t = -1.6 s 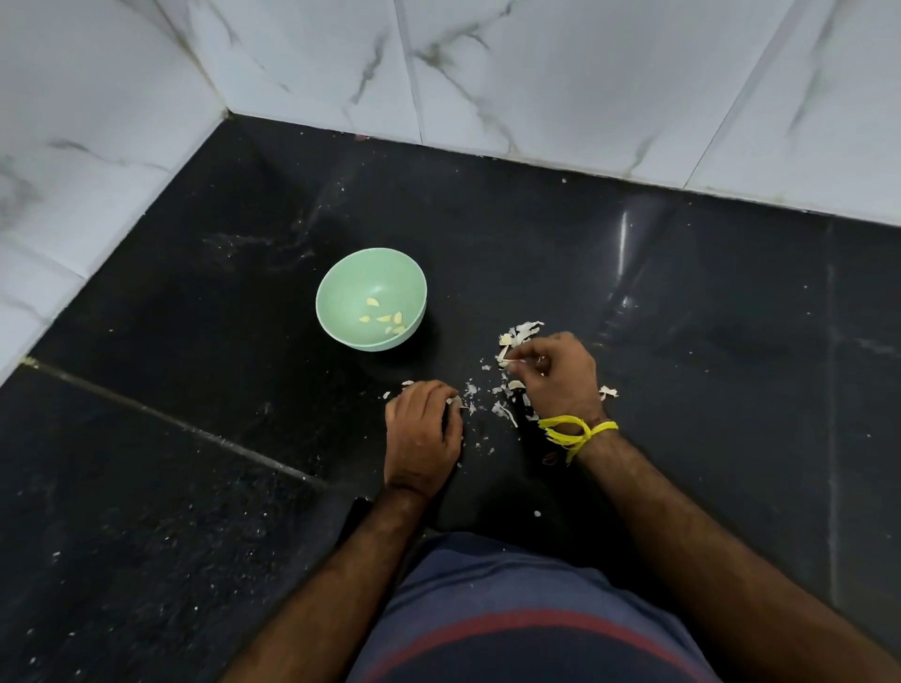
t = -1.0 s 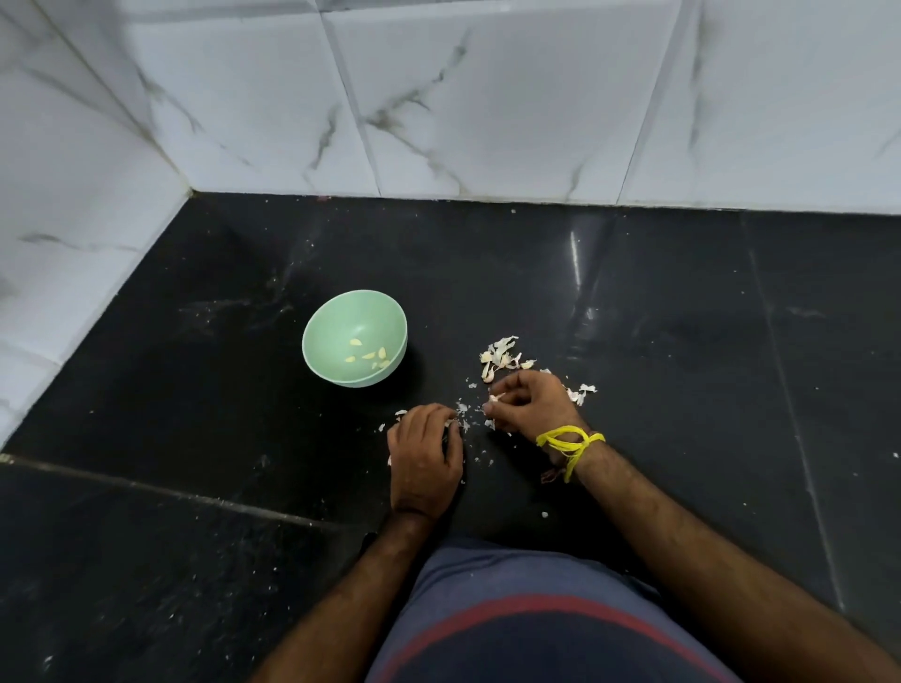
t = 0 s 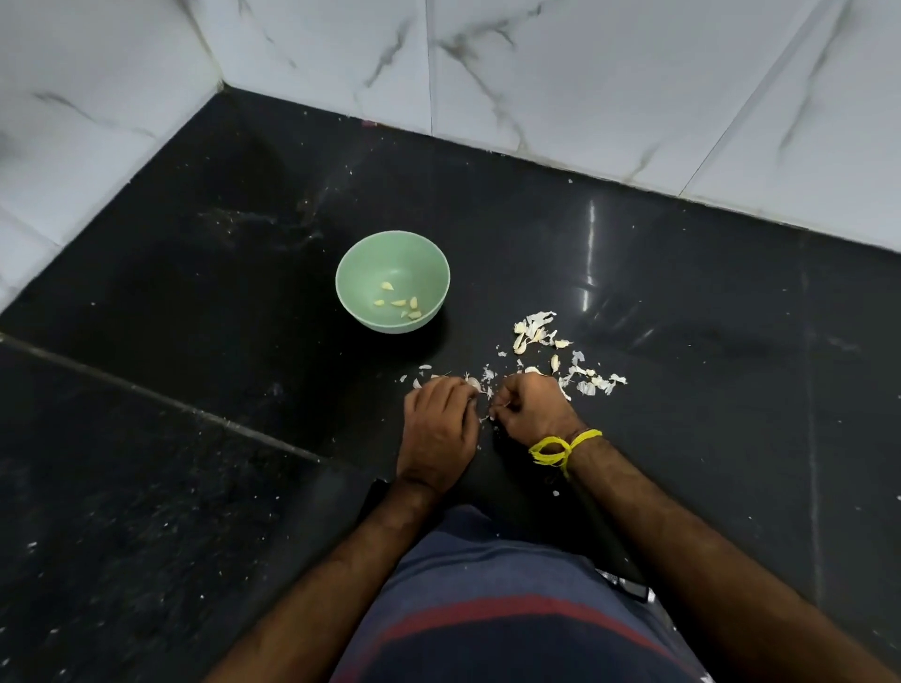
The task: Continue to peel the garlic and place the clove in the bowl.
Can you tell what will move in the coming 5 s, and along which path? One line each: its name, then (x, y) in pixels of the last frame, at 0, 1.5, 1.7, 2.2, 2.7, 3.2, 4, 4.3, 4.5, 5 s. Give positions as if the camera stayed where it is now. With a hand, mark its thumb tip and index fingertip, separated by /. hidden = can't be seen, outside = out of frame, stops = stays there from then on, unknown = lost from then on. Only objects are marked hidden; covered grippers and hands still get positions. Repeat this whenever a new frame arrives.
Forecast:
garlic clove: hidden hidden hidden hidden (502, 409) (519, 396) (491, 375) (486, 375) (494, 381) (518, 367)
left hand: (468, 403)/(473, 394) (460, 420)/(468, 400) (462, 423)/(472, 404) (458, 417)/(471, 396) (469, 411)/(479, 389) (513, 408)/(517, 394) (475, 373)/(482, 378) (478, 373)/(486, 378) (488, 375)/(490, 387) (509, 373)/(517, 368)
right hand: (502, 409)/(497, 414) (506, 417)/(499, 416) (501, 416)/(493, 410) (496, 401)/(493, 390) (510, 408)/(506, 408) (521, 398)/(521, 401) (497, 380)/(502, 360) (492, 380)/(496, 372) (499, 379)/(499, 376) (528, 365)/(511, 359)

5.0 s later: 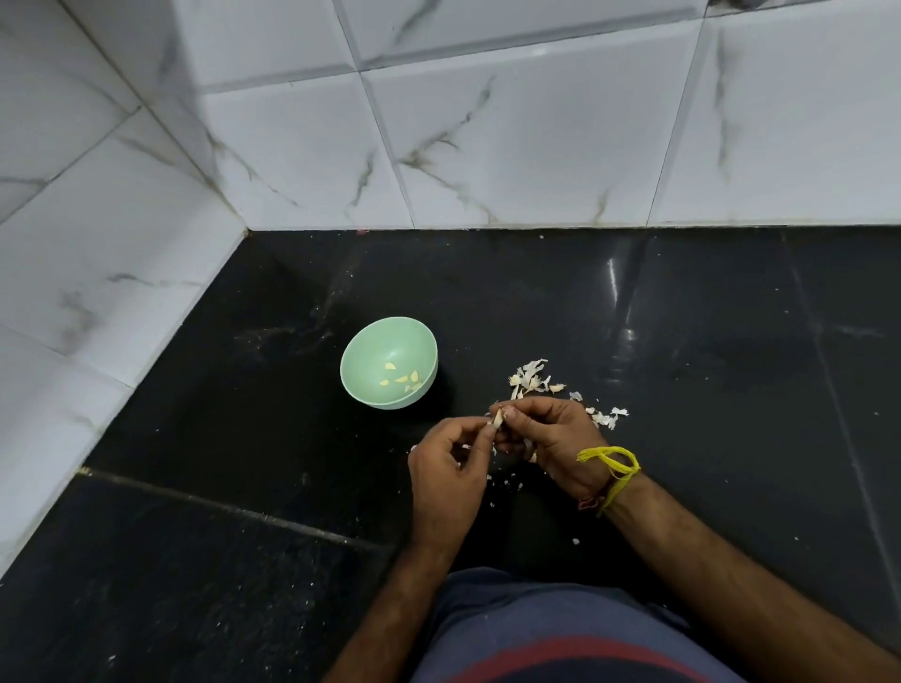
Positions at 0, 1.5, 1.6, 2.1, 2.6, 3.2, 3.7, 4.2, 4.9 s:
garlic clove: (497, 420) (493, 434) (491, 435) (489, 436) (486, 435) (483, 435) (483, 437) (490, 431) (490, 449)
left hand: (489, 427)/(494, 421) (490, 444)/(493, 441) (491, 445)/(488, 443) (484, 443)/(487, 442) (482, 439)/(485, 443) (483, 445)/(489, 439) (480, 444)/(476, 426) (487, 443)/(472, 421) (489, 455)/(467, 428)
right hand: (504, 416)/(492, 413) (497, 442)/(490, 427) (495, 445)/(487, 428) (487, 446)/(485, 433) (488, 442)/(490, 434) (483, 444)/(489, 432) (482, 443)/(485, 432) (490, 433)/(491, 421) (491, 463)/(491, 441)

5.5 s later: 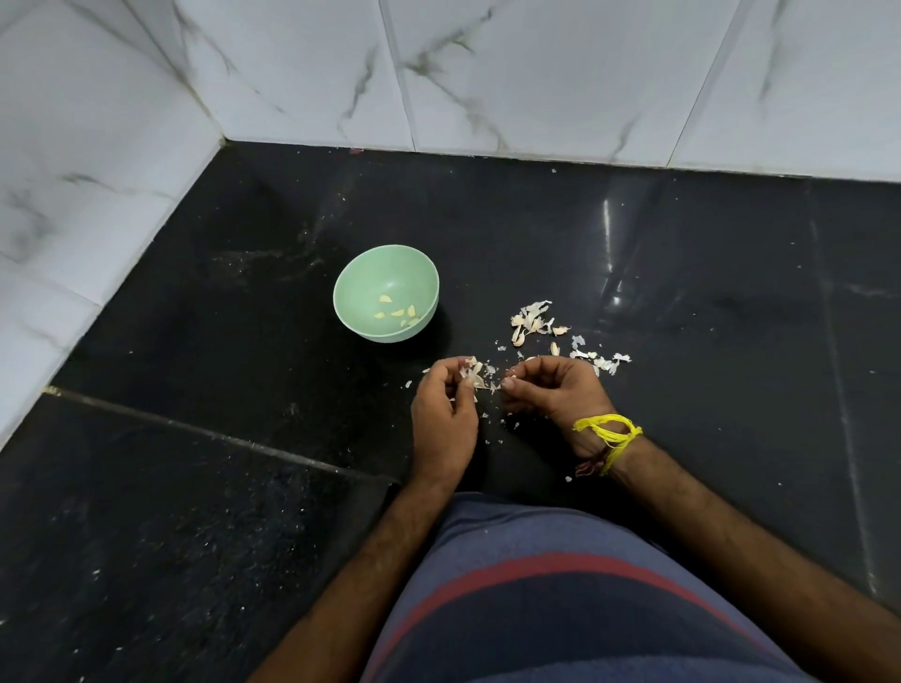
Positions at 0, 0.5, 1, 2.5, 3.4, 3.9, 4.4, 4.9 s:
garlic clove: (507, 379) (494, 357) (383, 304) stops
garlic clove: (518, 337) hidden hidden (520, 335) (516, 387) (518, 391) (519, 394) (521, 398)
left hand: (467, 377)/(472, 361) (446, 386)/(446, 380) (446, 382)/(439, 388) (478, 376)/(480, 372) (483, 374)/(475, 384) (488, 396)/(485, 375) (473, 400)/(478, 374) (489, 398)/(491, 375)
right hand: (502, 389)/(507, 381) (498, 356)/(504, 354) (403, 278)/(388, 271) (528, 345)/(520, 343) (518, 393)/(519, 389) (515, 394)/(520, 395) (516, 404)/(515, 393) (526, 399)/(524, 401)

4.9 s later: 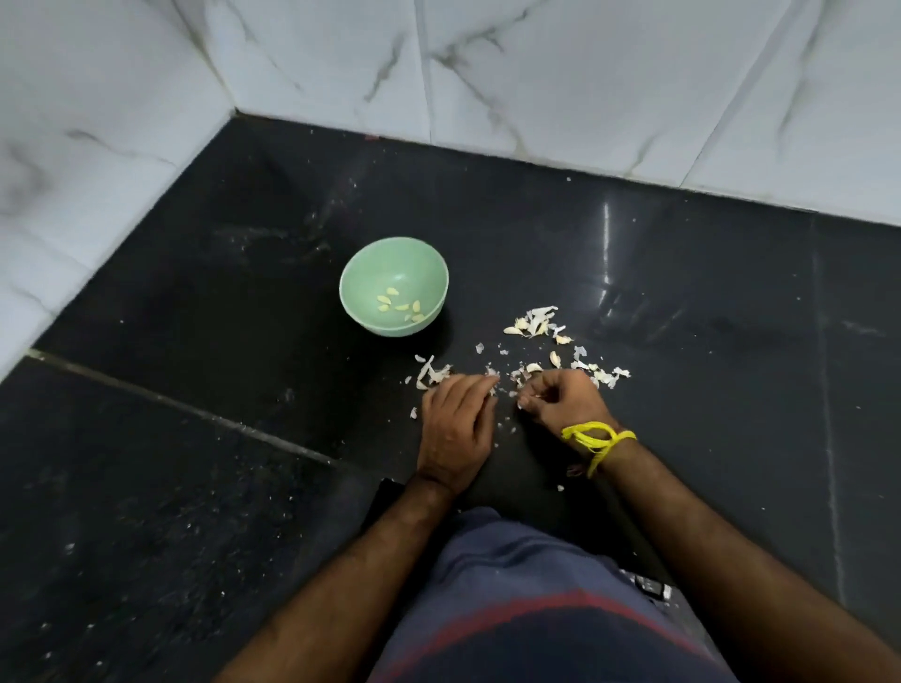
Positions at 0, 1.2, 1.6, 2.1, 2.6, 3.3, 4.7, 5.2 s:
garlic clove: (521, 403) (508, 370) (507, 372) (512, 370) (536, 353) (525, 362) (509, 380) (499, 377)
left hand: (489, 399)/(493, 377) (504, 368)/(513, 374) (503, 374)/(509, 379) (508, 371)/(514, 379) (496, 387)/(503, 394) (517, 369)/(522, 352) (508, 385)/(497, 344) (505, 382)/(491, 338)
right hand: (524, 404)/(523, 405) (514, 374)/(520, 363) (518, 373)/(517, 369) (523, 370)/(521, 368) (542, 355)/(538, 348) (531, 370)/(525, 358) (513, 387)/(511, 375) (506, 384)/(503, 373)

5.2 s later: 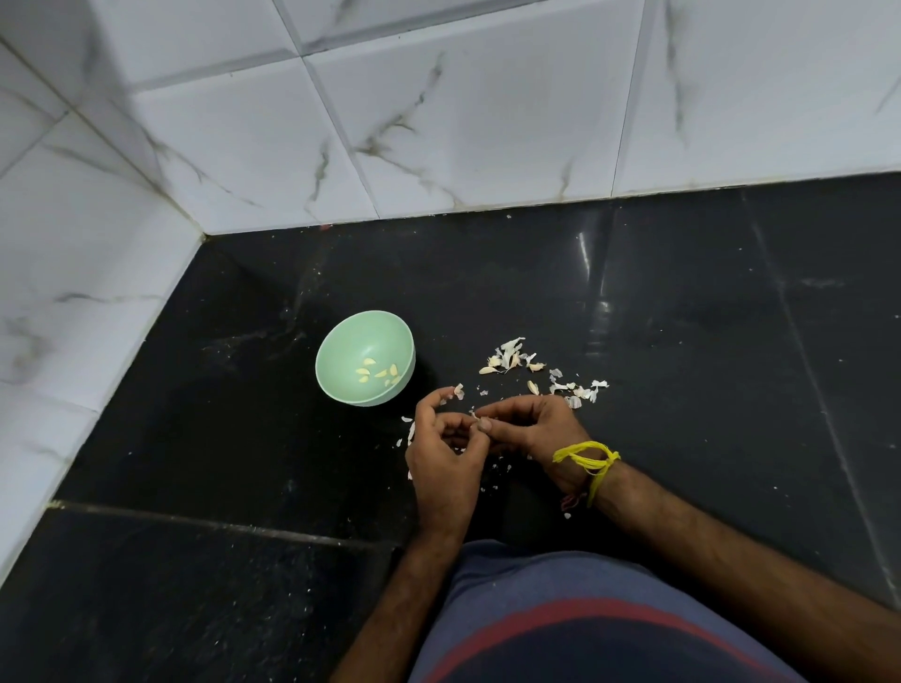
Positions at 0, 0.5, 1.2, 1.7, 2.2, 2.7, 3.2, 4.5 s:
garlic clove: (479, 421) (478, 420) (488, 416) (487, 411) (395, 335) (374, 381) stops
garlic clove: hidden hidden hidden hidden hidden hidden (516, 368) (496, 435)
left hand: (480, 426)/(455, 389) (481, 427)/(448, 394) (463, 435)/(445, 410) (456, 430)/(452, 442) (443, 433)/(444, 430) (443, 433)/(440, 433) (447, 436)/(442, 439) (475, 425)/(469, 424)
right hand: (482, 428)/(478, 417) (482, 429)/(487, 422) (493, 424)/(490, 415) (487, 418)/(486, 411) (388, 341)/(389, 334) (408, 341)/(404, 336) (515, 370)/(518, 371) (499, 437)/(497, 433)

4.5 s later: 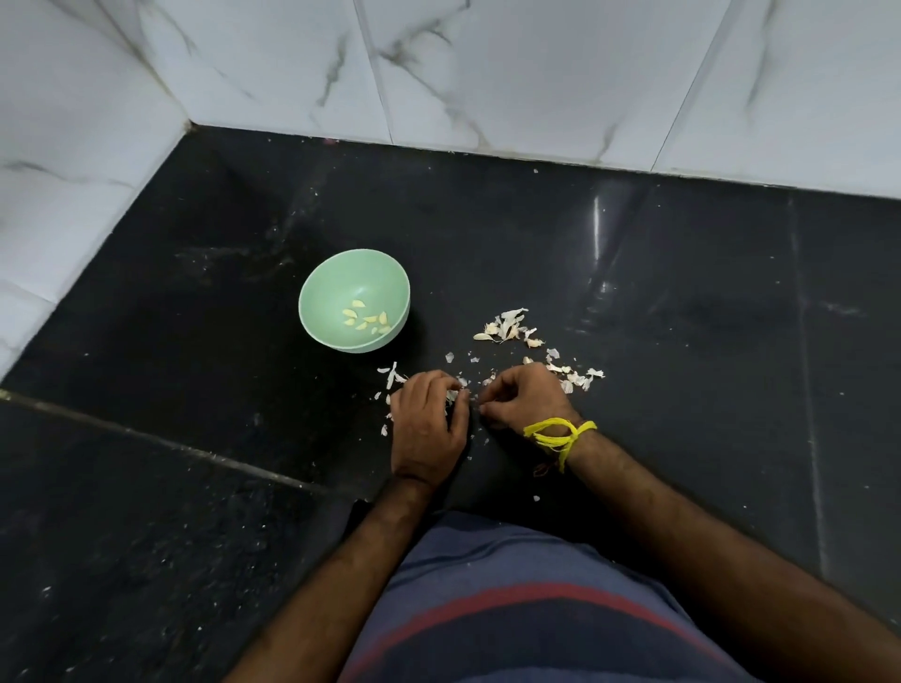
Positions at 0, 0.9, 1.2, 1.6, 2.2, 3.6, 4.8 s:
left hand: (460, 393)/(454, 390) (471, 409)/(466, 409) (446, 398)/(445, 400) (441, 401)/(445, 393) (438, 405)/(445, 393) (479, 405)/(482, 417) (475, 407)/(482, 408)
right hand: (483, 410)/(482, 405) (473, 415)/(474, 403) (470, 426)/(467, 415) (473, 412)/(465, 415) (462, 410)/(470, 400) (492, 413)/(487, 409) (488, 407)/(486, 401)

